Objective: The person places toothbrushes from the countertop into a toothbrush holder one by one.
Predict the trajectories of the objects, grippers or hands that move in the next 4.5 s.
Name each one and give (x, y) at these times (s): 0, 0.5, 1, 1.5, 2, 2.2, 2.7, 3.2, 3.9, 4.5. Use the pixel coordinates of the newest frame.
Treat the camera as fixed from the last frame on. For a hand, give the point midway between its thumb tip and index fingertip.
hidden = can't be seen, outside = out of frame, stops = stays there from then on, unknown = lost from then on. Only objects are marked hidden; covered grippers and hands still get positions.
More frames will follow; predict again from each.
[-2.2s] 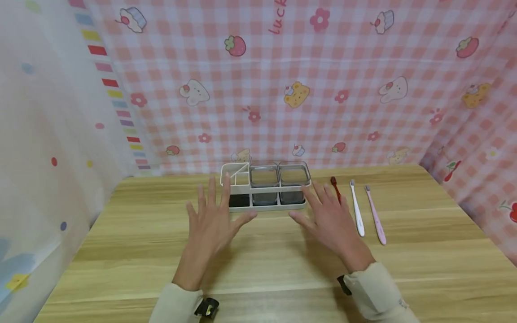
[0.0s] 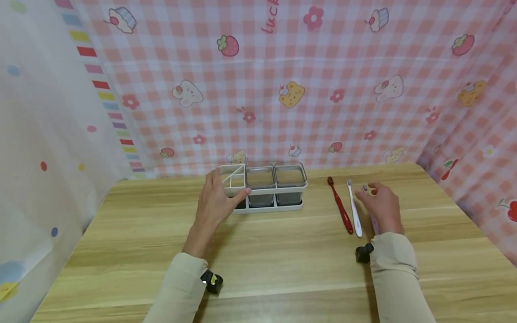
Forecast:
pink toothbrush: (372, 215) (372, 212) (371, 215) (370, 211) (369, 194) (366, 184) (357, 160) (334, 146) (297, 138) (272, 136)
right hand: (357, 186) (358, 197) (362, 198) (366, 194) (369, 178) (368, 170) (363, 148) (341, 134) (307, 126) (283, 124)

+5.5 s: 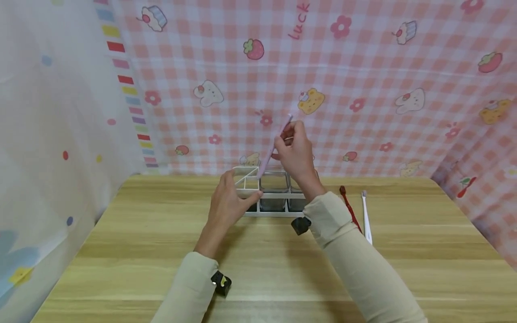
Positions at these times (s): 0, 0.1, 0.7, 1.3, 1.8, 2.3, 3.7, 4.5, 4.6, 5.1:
pink toothbrush: (275, 146) (274, 147) (270, 149) (267, 154) (263, 159) (260, 166) (258, 172) stops
right hand: (277, 136) (277, 136) (272, 138) (269, 143) (264, 150) (262, 157) (259, 168) (272, 166) (277, 165) (304, 157)

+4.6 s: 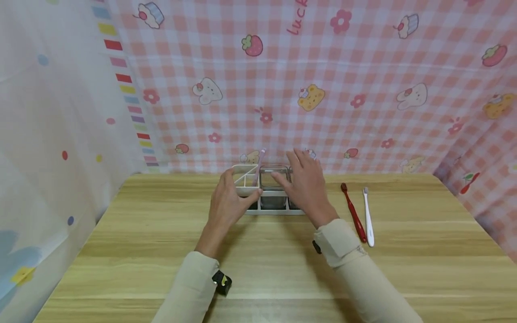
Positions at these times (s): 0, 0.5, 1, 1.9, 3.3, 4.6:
white toothbrush: (368, 216) (368, 216) hidden hidden (367, 216) (376, 196)
right hand: (277, 163) (304, 154) (329, 158) (354, 171) (359, 200) (377, 184)

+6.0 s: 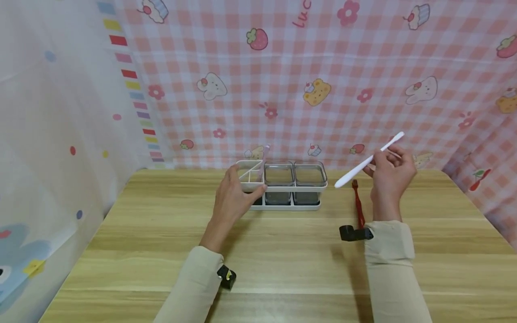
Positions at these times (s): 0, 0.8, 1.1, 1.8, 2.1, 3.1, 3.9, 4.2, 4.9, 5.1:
white toothbrush: (369, 160) (348, 147) (337, 143) (314, 141) (305, 142) (291, 146) (284, 148) (279, 149) (273, 153) (271, 154)
right hand: (374, 149) (354, 136) (343, 133) (320, 132) (312, 133) (297, 137) (290, 139) (284, 140) (274, 145) (271, 147)

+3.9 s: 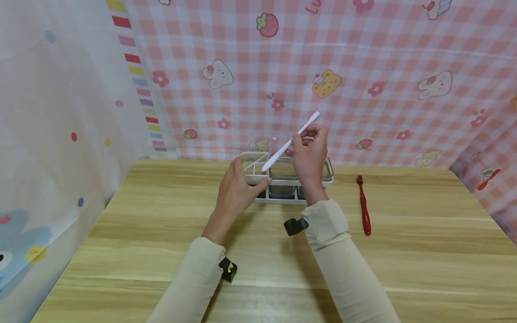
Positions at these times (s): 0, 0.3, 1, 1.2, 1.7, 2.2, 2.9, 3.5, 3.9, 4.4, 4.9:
white toothbrush: (291, 142) (285, 143) (279, 146) (277, 147) (273, 151) (270, 156) (267, 160) stops
right hand: (297, 132) (291, 133) (281, 138) (278, 140) (274, 145) (272, 151) (268, 157) (267, 158) (278, 154) (318, 147) (343, 150)

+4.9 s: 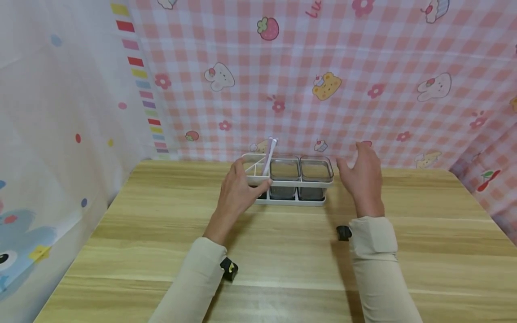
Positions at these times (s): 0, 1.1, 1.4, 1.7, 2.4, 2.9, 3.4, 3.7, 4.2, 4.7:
red toothbrush: (362, 204) (362, 204) (362, 204) (364, 203) (370, 204) (370, 201) (367, 191) (363, 181) (357, 160) (353, 151)
right hand: (343, 151) (353, 178) (354, 187) (355, 191) (364, 191) (364, 190) (363, 181) (362, 171) (358, 153) (354, 144)

